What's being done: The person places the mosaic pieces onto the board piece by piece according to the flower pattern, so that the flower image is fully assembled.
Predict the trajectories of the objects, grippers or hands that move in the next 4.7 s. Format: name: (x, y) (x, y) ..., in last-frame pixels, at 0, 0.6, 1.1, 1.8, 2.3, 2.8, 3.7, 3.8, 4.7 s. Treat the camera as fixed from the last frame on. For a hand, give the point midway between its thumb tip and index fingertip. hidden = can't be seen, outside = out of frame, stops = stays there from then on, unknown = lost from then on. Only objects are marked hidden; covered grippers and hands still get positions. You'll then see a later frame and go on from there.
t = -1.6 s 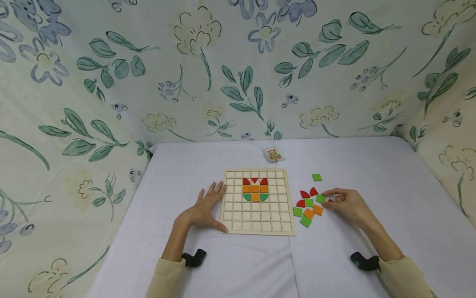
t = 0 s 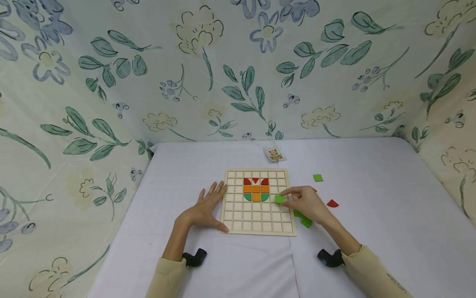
green square tile: (280, 199) (259, 207) stops
right hand: (285, 201) (264, 208) (265, 208) (261, 208) (289, 192) (323, 182) (320, 191) stops

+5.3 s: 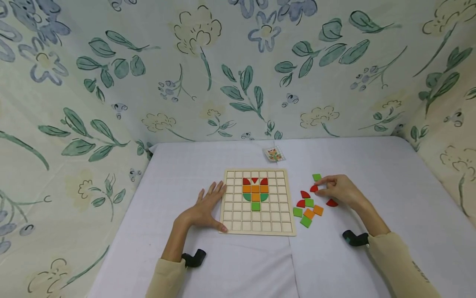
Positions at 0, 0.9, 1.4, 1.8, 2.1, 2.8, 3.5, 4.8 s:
red quarter-circle tile: (314, 189) (269, 204) (268, 205) stops
green square tile: (317, 177) (317, 177) (317, 177) (317, 177) (317, 177) (317, 177) (317, 176) (307, 180)
right hand: (321, 190) (274, 206) (274, 206) (271, 207) (272, 207) (289, 196) (325, 176) (313, 183)

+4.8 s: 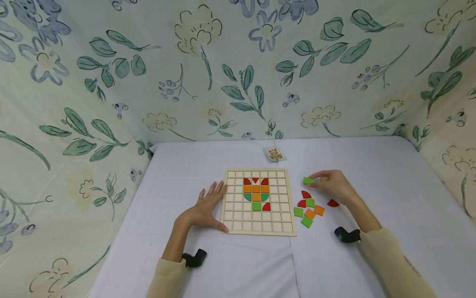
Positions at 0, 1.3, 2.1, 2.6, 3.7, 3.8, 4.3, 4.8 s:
green square tile: (308, 180) (277, 206) stops
right hand: (314, 183) (283, 208) (279, 208) (302, 202) (308, 192) (307, 191) (309, 190) (311, 189)

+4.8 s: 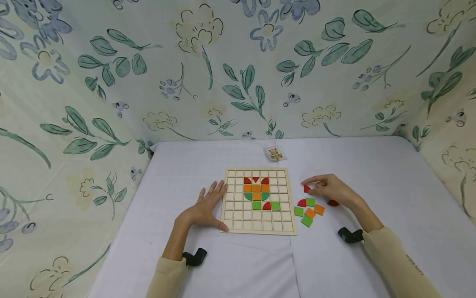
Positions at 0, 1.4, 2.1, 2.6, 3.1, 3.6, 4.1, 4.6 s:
red quarter-circle tile: (306, 189) (307, 190) (307, 191) (293, 196) (278, 216) stops
right hand: (311, 189) (312, 192) (311, 193) (296, 200) (281, 218) (282, 217) (280, 216) (293, 206)

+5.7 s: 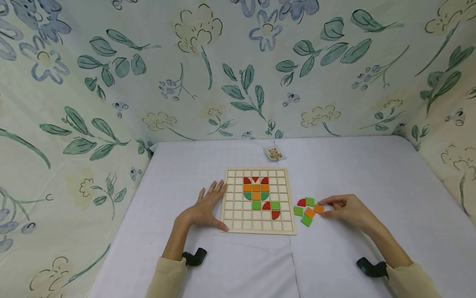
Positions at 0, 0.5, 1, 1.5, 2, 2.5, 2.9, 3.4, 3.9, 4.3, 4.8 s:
orange square tile: (319, 209) (317, 206) (318, 205) (316, 200) (284, 206) (268, 215) stops
right hand: (324, 211) (324, 208) (325, 207) (323, 202) (292, 207) (275, 217) (274, 217) (275, 215) (307, 199) (318, 201) (314, 202)

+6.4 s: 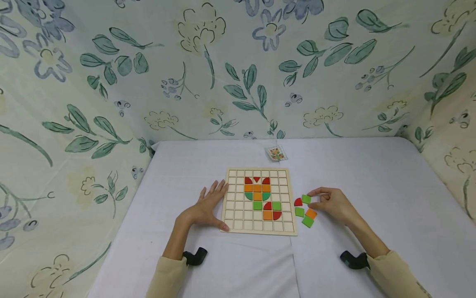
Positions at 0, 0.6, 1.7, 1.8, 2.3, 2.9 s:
green square tile: (306, 199) (299, 196) (260, 216) stops
right hand: (314, 202) (305, 198) (266, 218) (265, 218) (263, 217) (285, 209)

